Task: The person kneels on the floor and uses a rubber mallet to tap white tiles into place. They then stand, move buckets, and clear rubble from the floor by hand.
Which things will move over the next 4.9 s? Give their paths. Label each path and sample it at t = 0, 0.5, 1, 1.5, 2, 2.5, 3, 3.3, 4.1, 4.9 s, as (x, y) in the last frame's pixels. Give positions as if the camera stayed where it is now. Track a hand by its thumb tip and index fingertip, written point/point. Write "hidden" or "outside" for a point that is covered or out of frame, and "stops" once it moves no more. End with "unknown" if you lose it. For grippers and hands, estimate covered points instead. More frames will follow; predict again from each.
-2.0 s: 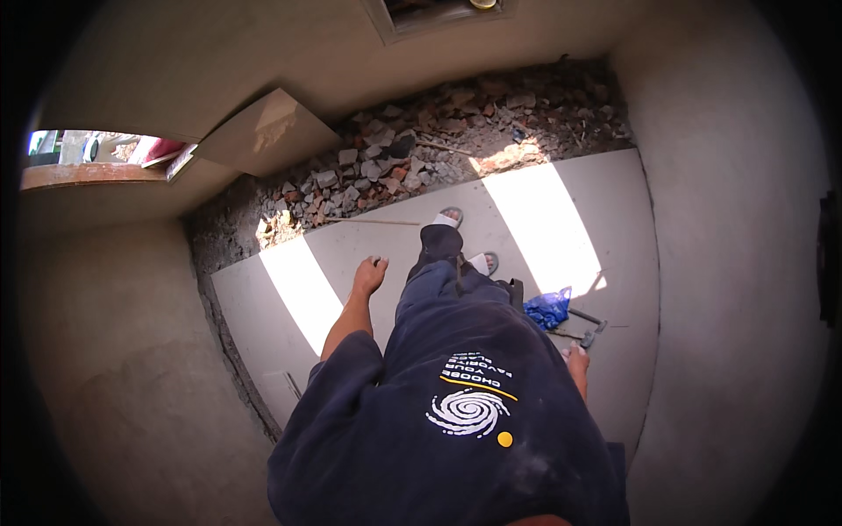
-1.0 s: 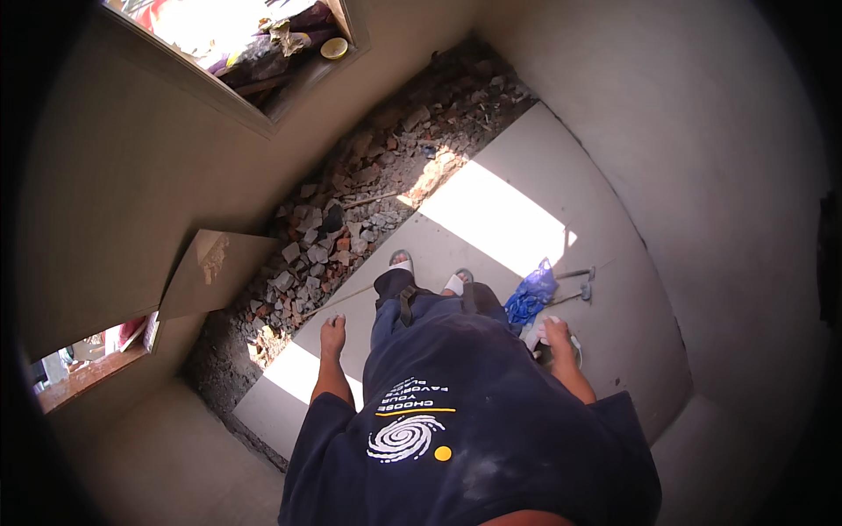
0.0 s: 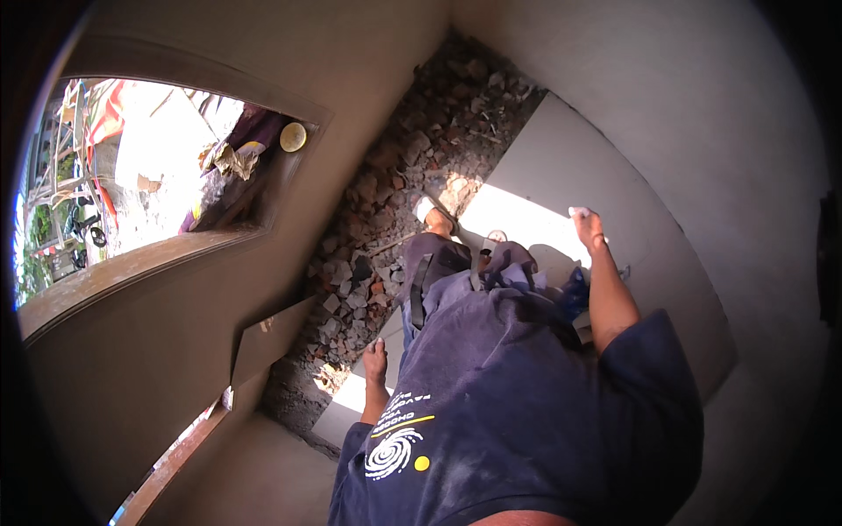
large flat concrete slab piece: hidden hidden (417, 142) (417, 142) (404, 162) (401, 123) (357, 123) (324, 169) (280, 236) (224, 219)
rough pale concrete chunk: hidden hidden (494, 76) (475, 65) (474, 71) (464, 71) (389, 103) (348, 123) (268, 201) (231, 186)
left hand: (379, 339)/(379, 340) (313, 204)/(309, 204) (396, 165)/(397, 156) (429, 152)/(420, 137) (394, 174)/(400, 161) (399, 130)/(382, 125) (356, 135)/(339, 119) (326, 184)/(318, 178) (261, 252)/(268, 242) (203, 235)/(219, 211)
right hand: (570, 209)/(570, 207) (520, 216)/(525, 225) (482, 98)/(496, 94) (472, 70)/(486, 57) (474, 81)/(475, 66) (465, 76)/(479, 63) (408, 101)/(400, 92) (356, 111)/(348, 111) (268, 193)/(278, 201) (235, 199)/(251, 189)

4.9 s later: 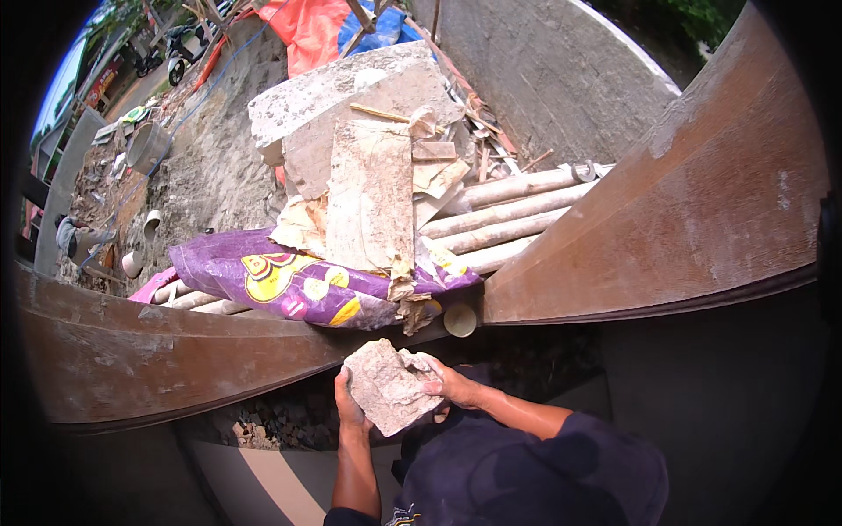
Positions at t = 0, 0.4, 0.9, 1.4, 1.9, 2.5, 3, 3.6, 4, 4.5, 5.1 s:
large beige square tile: (239, 379) (239, 379) (239, 379) (239, 379) (239, 379) (239, 379) (239, 379) (232, 379) (236, 375) (254, 372) (241, 402)
large flat concrete slab piece: (388, 387) (396, 282) hidden hidden hidden hidden hidden hidden hidden hidden hidden
left hand: (343, 369)/(370, 351) (304, 306)/(330, 275) (382, 500)/(380, 506) (414, 472)/(415, 475) (421, 494)/(425, 495) outside outside outside outside (188, 446)/(194, 445) (197, 407)/(204, 412)
right hand: (422, 389)/(413, 357) (449, 303)/(417, 289) (454, 136)/(452, 140) (369, 349)/(358, 346) (407, 394)/(412, 387) (406, 439)/(421, 434) (308, 406)/(319, 394) (222, 390)/(224, 371) (224, 383)/(226, 364) (248, 382)/(250, 365) (249, 423)/(252, 417)

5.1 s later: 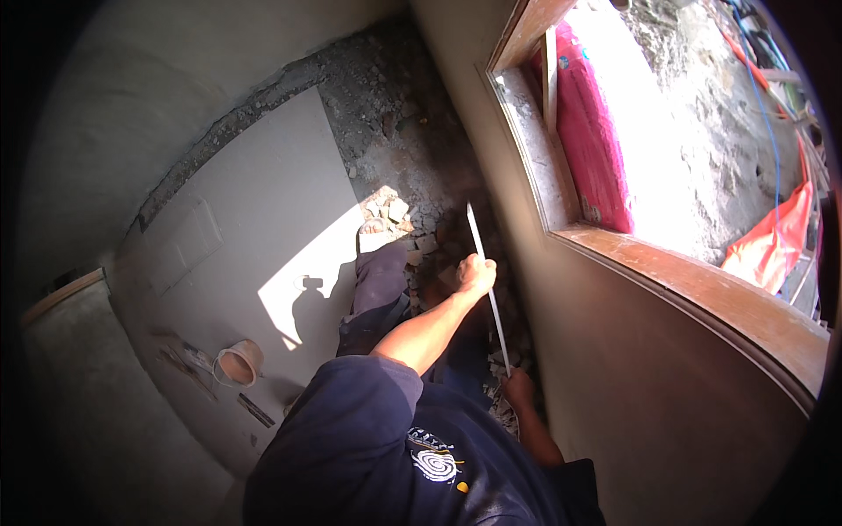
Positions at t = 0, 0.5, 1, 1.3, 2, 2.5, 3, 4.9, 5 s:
large beige square tile: (489, 289) (473, 168) (423, 76) (434, 64) (442, 76) (433, 60) stops
left hand: (490, 262)/(477, 266) (438, 74)/(429, 89) outside outside outside (389, 79)/(387, 77) (356, 166)/(347, 161) (426, 474)/(420, 464) (416, 474)/(409, 464)
right hand: (503, 379)/(507, 373) (480, 246)/(482, 241) (432, 112)/(442, 116) (456, 89)/(463, 96) (413, 189)/(439, 187) (355, 335)/(367, 342) (243, 383)/(239, 379) (412, 513)/(409, 511) (428, 518)/(427, 516)

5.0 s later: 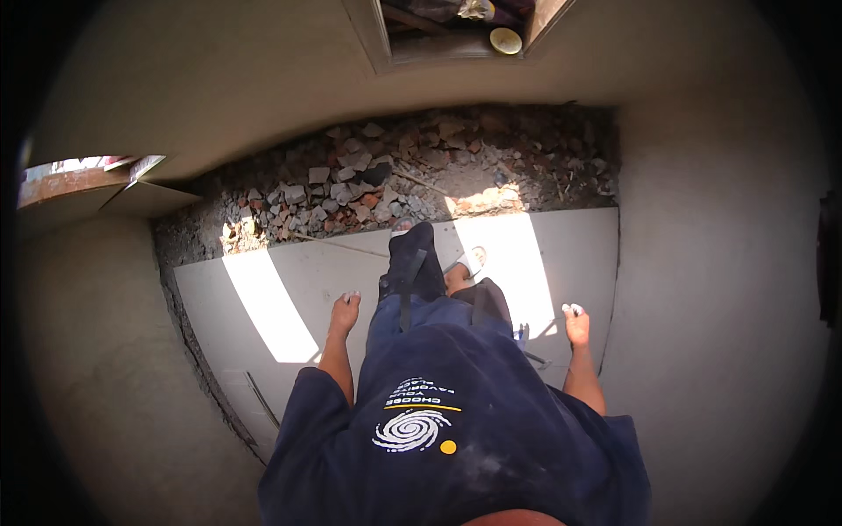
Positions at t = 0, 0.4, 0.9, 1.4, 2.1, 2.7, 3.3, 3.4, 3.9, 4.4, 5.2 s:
crumpled brown paper scraps: hidden hidden hidden (479, 140) (353, 138) (416, 154) (434, 139) (432, 133) (397, 160) (399, 166) (392, 177)
black plastic and white paper scraps: (376, 174) (376, 174) (376, 174) (370, 175) (351, 210) (351, 172) (352, 173) (351, 179) (351, 197) (363, 200) (380, 213)
flat gray concrete fragment: hidden hidden hidden (363, 160) (363, 160) (353, 166) (368, 149) (360, 166) (369, 183) (377, 183) (379, 200)
left hand: (354, 288)/(353, 291) (356, 286)/(352, 288) (381, 183)/(368, 172) (384, 183)/(383, 177) (343, 216)/(340, 217) (351, 169)/(345, 166) (373, 150)/(358, 148) (366, 165)/(354, 164) (366, 191)/(361, 181) (368, 198)/(370, 190) (381, 207)/(373, 209)
right hand: (555, 313)/(560, 313) (532, 201)/(545, 187) (508, 126)/(515, 110) (475, 139)/(473, 130) (348, 146)/(349, 137) (411, 161)/(411, 151) (424, 148)/(426, 137) (422, 143)/(424, 132) (392, 169)/(391, 163) (393, 174)/(392, 167) (388, 185)/(387, 181)

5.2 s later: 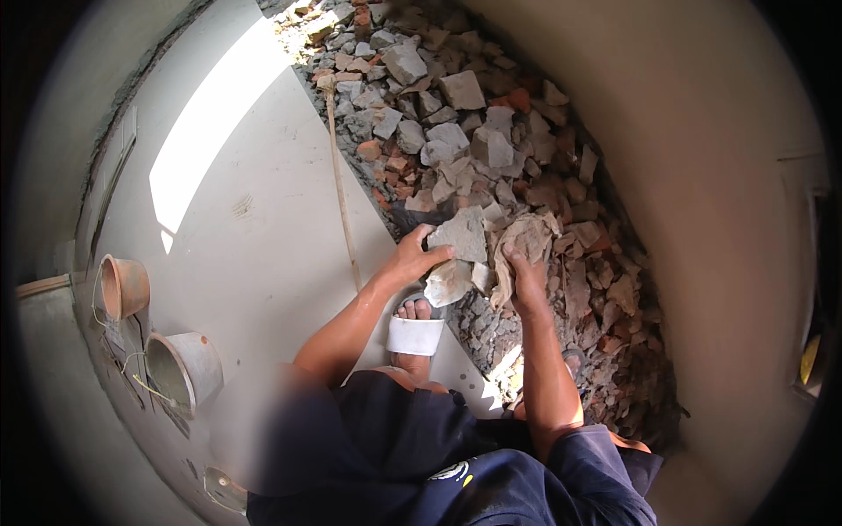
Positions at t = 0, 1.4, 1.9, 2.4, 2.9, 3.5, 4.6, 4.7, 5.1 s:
crumpled brown paper scraps: (522, 245) (571, 247) (571, 247) hidden hidden hidden hidden hidden hidden
black plastic and white paper scraps: (437, 250) (412, 223) (412, 223) (412, 223) (412, 223) hidden hidden hidden hidden
flat gray concrete fragment: (460, 234) (535, 247) (480, 60) outside (431, 39) hidden hidden hidden hidden
red brick piece with gray mortar: hidden hidden (361, 16) (361, 16) (361, 16) (357, 41) (386, 44) stops
left hand: (452, 250)/(435, 229) (396, 174)/(382, 166) (305, 126)/(278, 128) (305, 141)/(278, 136) (307, 148)/(281, 141) (312, 148)/(288, 142) (294, 87)/(271, 85) stops
right hand: (509, 248)/(508, 237) (518, 255)/(538, 231) (465, 62)/(496, 52) (426, 6)/outside (436, 28)/(448, 21) (367, 32)/(383, 25) outside outside (344, 25)/(345, 7)

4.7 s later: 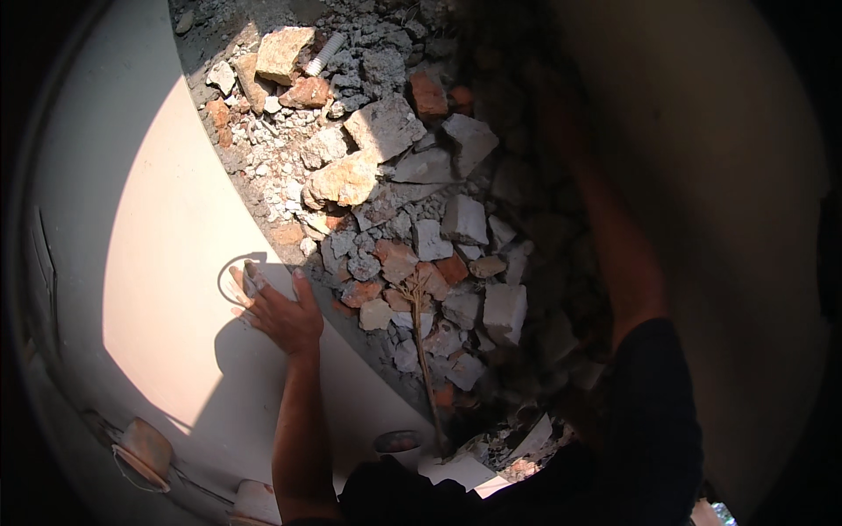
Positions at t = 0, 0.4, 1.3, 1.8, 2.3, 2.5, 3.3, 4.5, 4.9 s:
oblong tan rubble chunk: (343, 179) (343, 179) (406, 208) hidden hidden hidden hidden hidden hidden
angular cream rubble chunk: (284, 53) (284, 53) (284, 53) (276, 56) (251, 112) (260, 99) (254, 96) (240, 46) (243, 44)
left hand: (297, 276)/(250, 267) (303, 269)/(253, 261) (307, 266)/(256, 255) (316, 269)/(264, 257) (319, 269)/(268, 256) (318, 268)/(267, 256) (324, 276)/(268, 262) (330, 282)/(277, 269) (312, 281)/(261, 267)
right hand: (535, 85)/(530, 68) (395, 177)/(396, 114) (425, 220)/(427, 178) (282, 94)/(292, 30) (284, 115)/(255, 82) (291, 113)/(254, 89) (247, 114)/(250, 72) (254, 60)/(254, 32) (286, 35)/(307, 7)

